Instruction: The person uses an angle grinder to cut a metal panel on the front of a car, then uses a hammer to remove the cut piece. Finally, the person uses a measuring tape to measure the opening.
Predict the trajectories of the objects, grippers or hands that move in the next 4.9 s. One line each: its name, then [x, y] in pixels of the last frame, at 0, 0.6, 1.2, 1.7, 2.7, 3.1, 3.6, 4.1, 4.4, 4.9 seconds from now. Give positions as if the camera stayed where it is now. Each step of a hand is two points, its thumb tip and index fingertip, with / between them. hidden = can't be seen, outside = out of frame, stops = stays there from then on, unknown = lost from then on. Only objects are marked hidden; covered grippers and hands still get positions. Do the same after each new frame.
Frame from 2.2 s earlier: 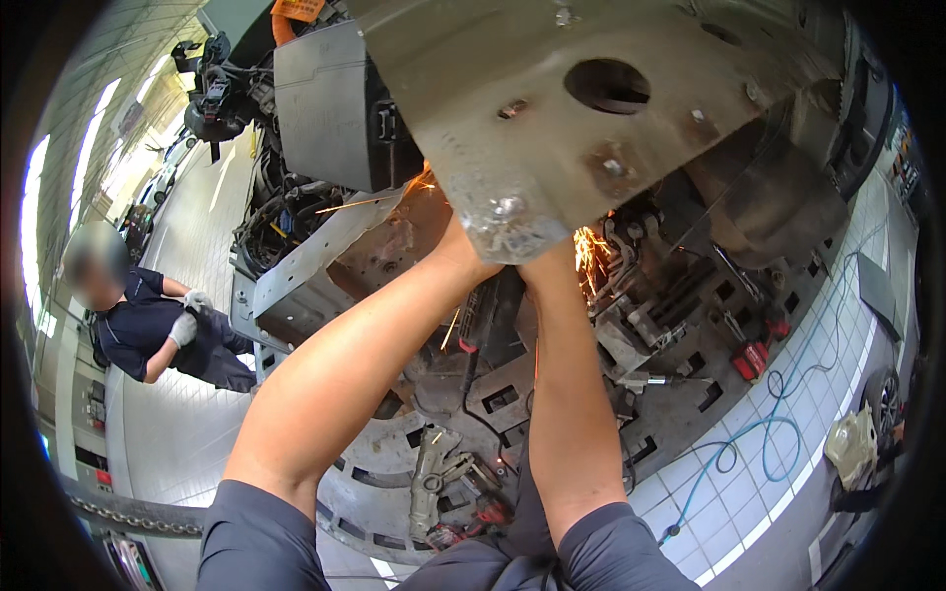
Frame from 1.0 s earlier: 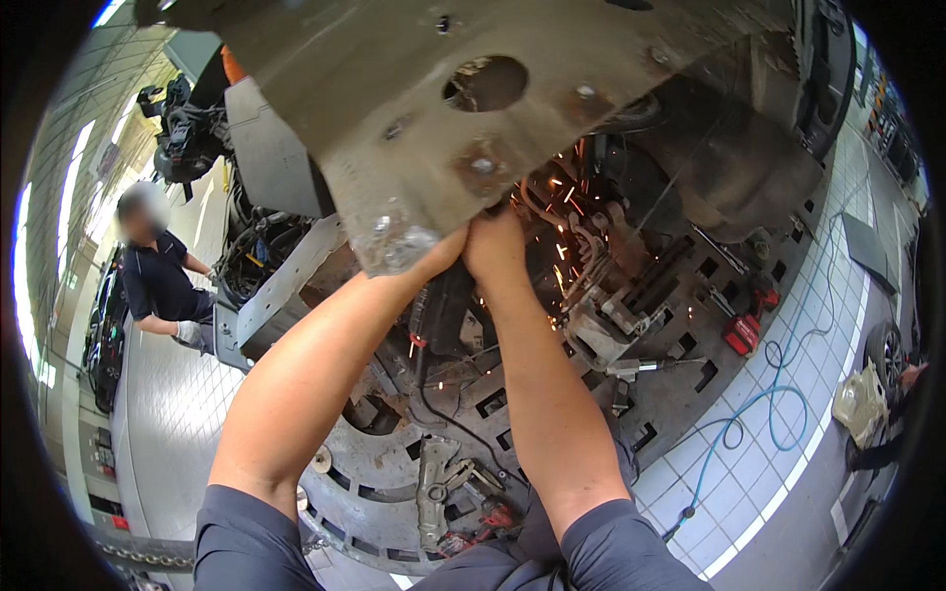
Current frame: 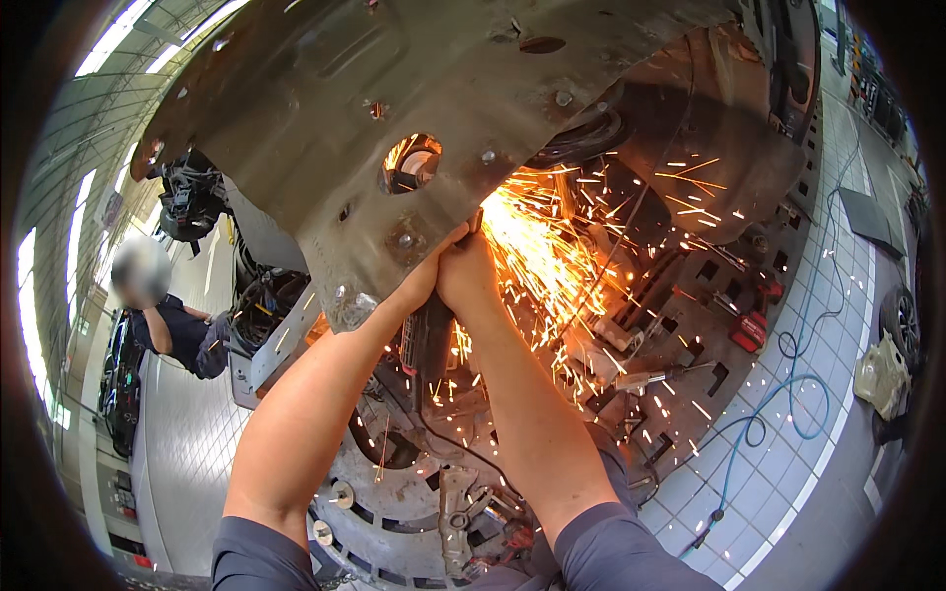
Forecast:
left hand: [454, 224]/[458, 231] [457, 221]/[464, 233] [456, 221]/[463, 226] [470, 218]/[477, 230] [460, 224]/[469, 237] [458, 219]/[468, 229] [462, 216]/[472, 225] [444, 226]/[451, 229] [455, 222]/[462, 226] [454, 216]/[465, 220]

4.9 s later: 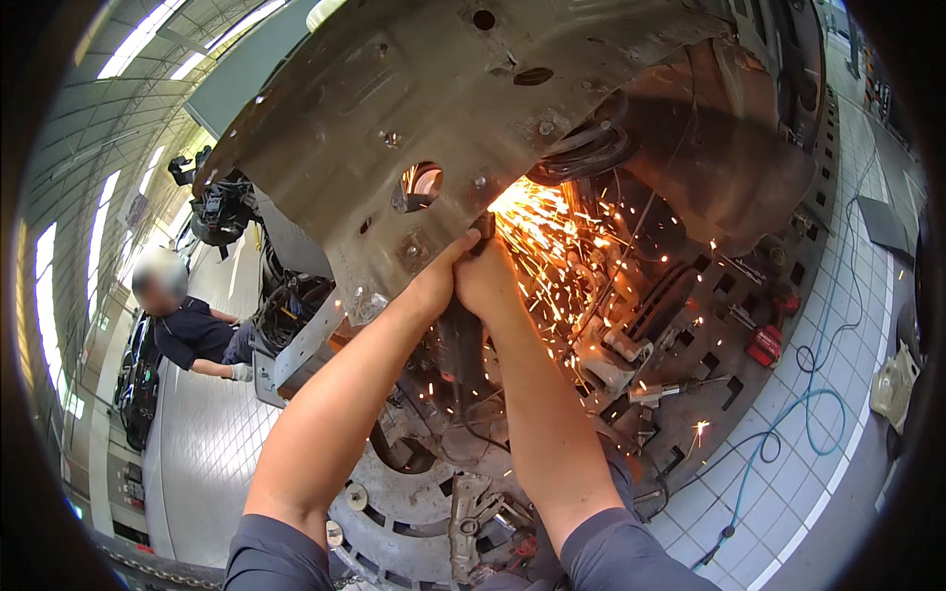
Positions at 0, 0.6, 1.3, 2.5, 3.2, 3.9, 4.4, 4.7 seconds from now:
dark gray corded angle grinder: [460, 322] [459, 331] [457, 329] [462, 328] [451, 320] [453, 385] [438, 512] [444, 566]
left hand: [470, 232]/[481, 236] [461, 249]/[473, 255] [463, 244]/[479, 251] [467, 242]/[484, 246] [467, 243]/[479, 251] [448, 457]/[422, 402] [439, 576]/[410, 540] outside
right hand: [452, 245]/[462, 248] [449, 261]/[467, 254] [444, 256]/[463, 249] [446, 255]/[467, 255] [447, 257]/[457, 255] [463, 326]/[457, 340] [422, 479]/[433, 490] [422, 544]/[439, 547]

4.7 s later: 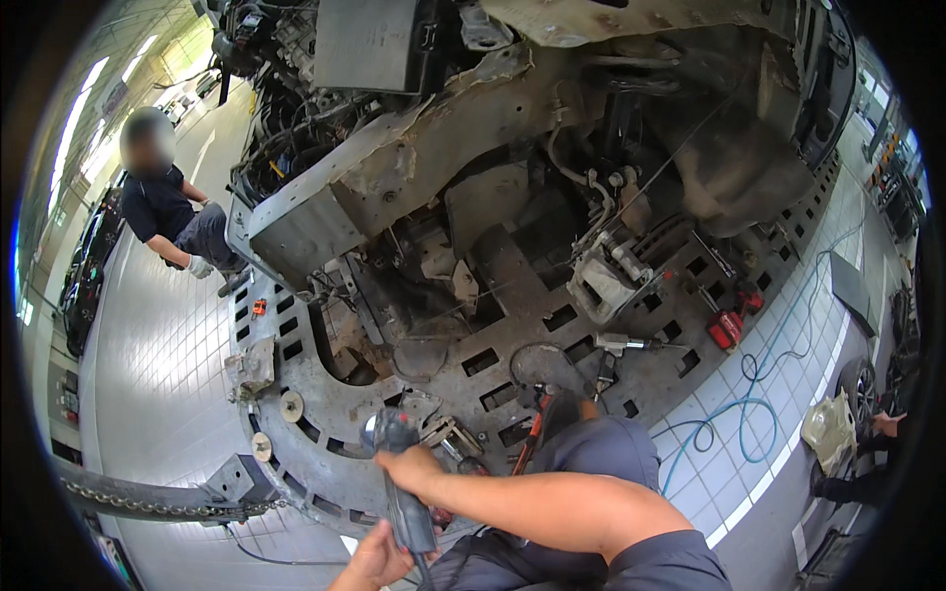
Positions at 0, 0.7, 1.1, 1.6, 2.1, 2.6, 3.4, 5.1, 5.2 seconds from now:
dark gray corded angle grinder: [402, 485] [428, 514] [375, 496] [328, 463] [354, 489] stops
orange-handled hammer: [532, 434] [532, 434] [532, 434] [532, 434] [532, 434] [542, 422] [515, 494] [539, 182] [535, 179]
left hand: [380, 520]/[425, 521] [442, 522]/[451, 526] [405, 517]/[393, 521] [360, 491]/[341, 492] [378, 508]/[359, 513] [525, 468]/[522, 461] [528, 484]/[523, 486] [320, 218]/[291, 178] [322, 217]/[296, 177]
right hand: [378, 456]/[394, 463] [438, 490]/[463, 480] [772, 415]/[761, 413] [788, 501]/[782, 502] [764, 551]/[766, 551] outside/[726, 589] [745, 567]/[748, 564] [580, 139]/[554, 166] [534, 126]/[529, 160]

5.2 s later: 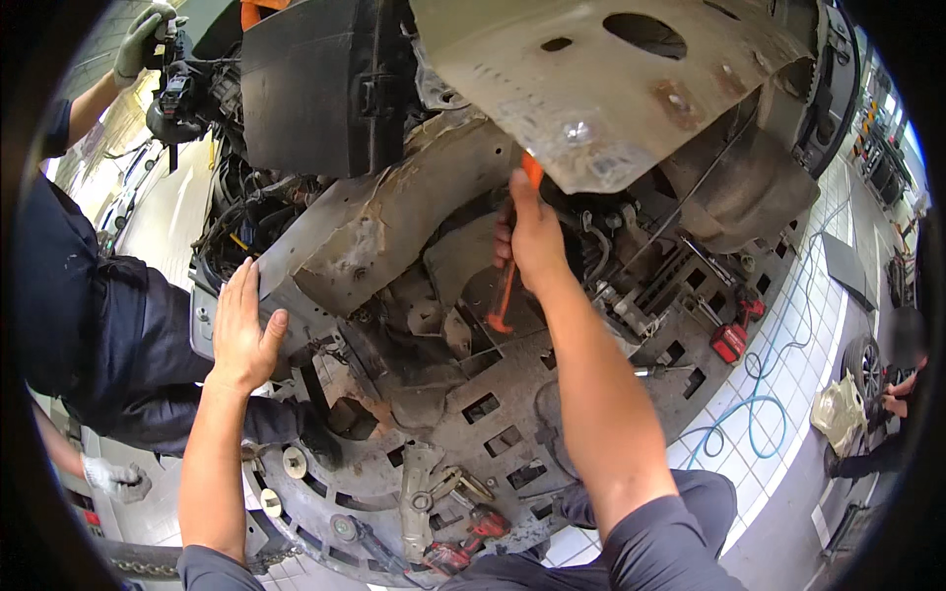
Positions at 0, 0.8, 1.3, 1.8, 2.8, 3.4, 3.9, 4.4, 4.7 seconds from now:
orange-handled hammer: [519, 233] [499, 245] [502, 272] [515, 270] [505, 278] [507, 255] [495, 234] [497, 258] [510, 255]
right hand: [514, 179]/[512, 220] [481, 226]/[485, 240] [487, 235]/[486, 253] [506, 225]/[502, 242] [500, 225]/[499, 242] [489, 217]/[484, 234] [494, 186]/[491, 205] [495, 196]/[495, 217] [498, 200]/[498, 220]

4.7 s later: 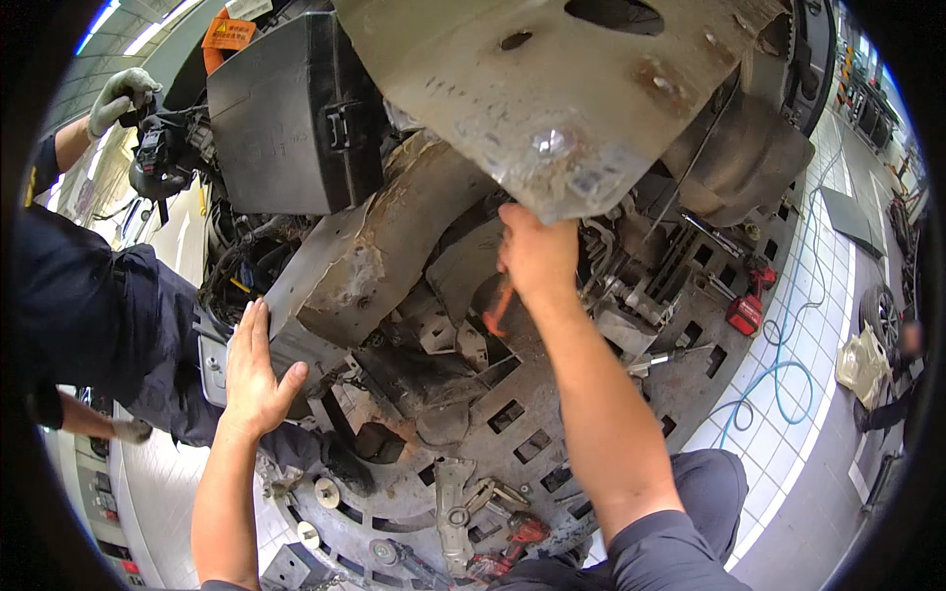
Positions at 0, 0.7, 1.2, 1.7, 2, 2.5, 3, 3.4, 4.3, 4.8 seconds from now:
orange-handled hammer: [517, 262] [548, 251] [496, 224] [498, 227] [530, 200] [503, 245] [549, 251] [500, 290] [518, 228] [571, 229]
right hand: [497, 207]/[501, 228] [499, 221]/[491, 210] [447, 190]/[443, 198] [451, 196]/[443, 206] [463, 182]/[457, 199] [464, 191]/[467, 203] [492, 237]/[486, 239] [518, 227]/[520, 220] [525, 173]/[520, 176] [572, 206]/[569, 215]

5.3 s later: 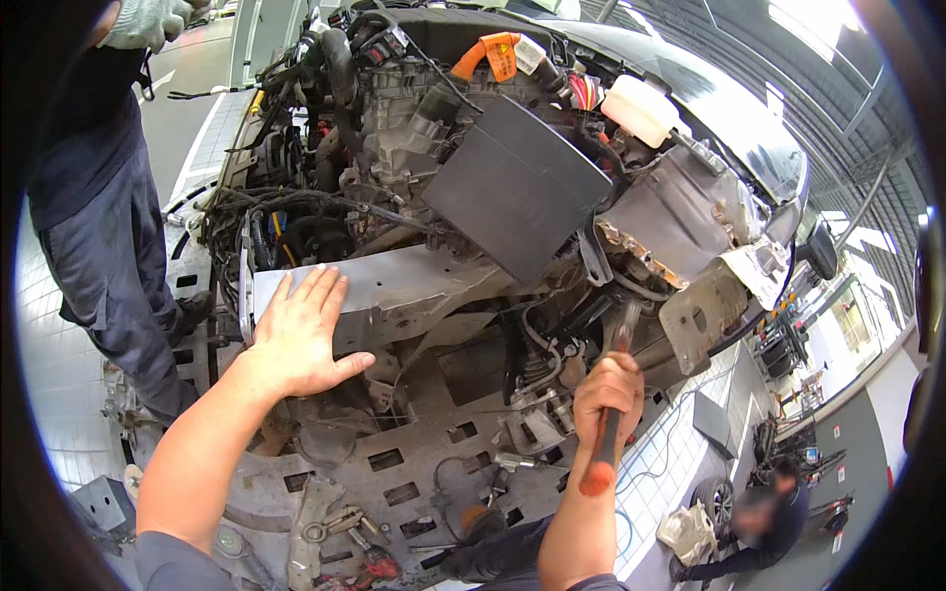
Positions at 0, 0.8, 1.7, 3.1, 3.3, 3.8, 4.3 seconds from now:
orange-handled hammer: [613, 392] [569, 503] outside outside stops
left hand: [364, 356]/[337, 276] [425, 469]/[422, 450] outside [696, 282]/[682, 248] [699, 298]/[693, 252] [687, 262]/[692, 251] [647, 259]/[649, 294]
right hand: [646, 371]/[646, 373] [544, 477]/[543, 482] [609, 572]/[608, 569] [572, 536]/[578, 525] [571, 540]/[575, 532] [565, 518]/[566, 512] [667, 527]/[661, 532]

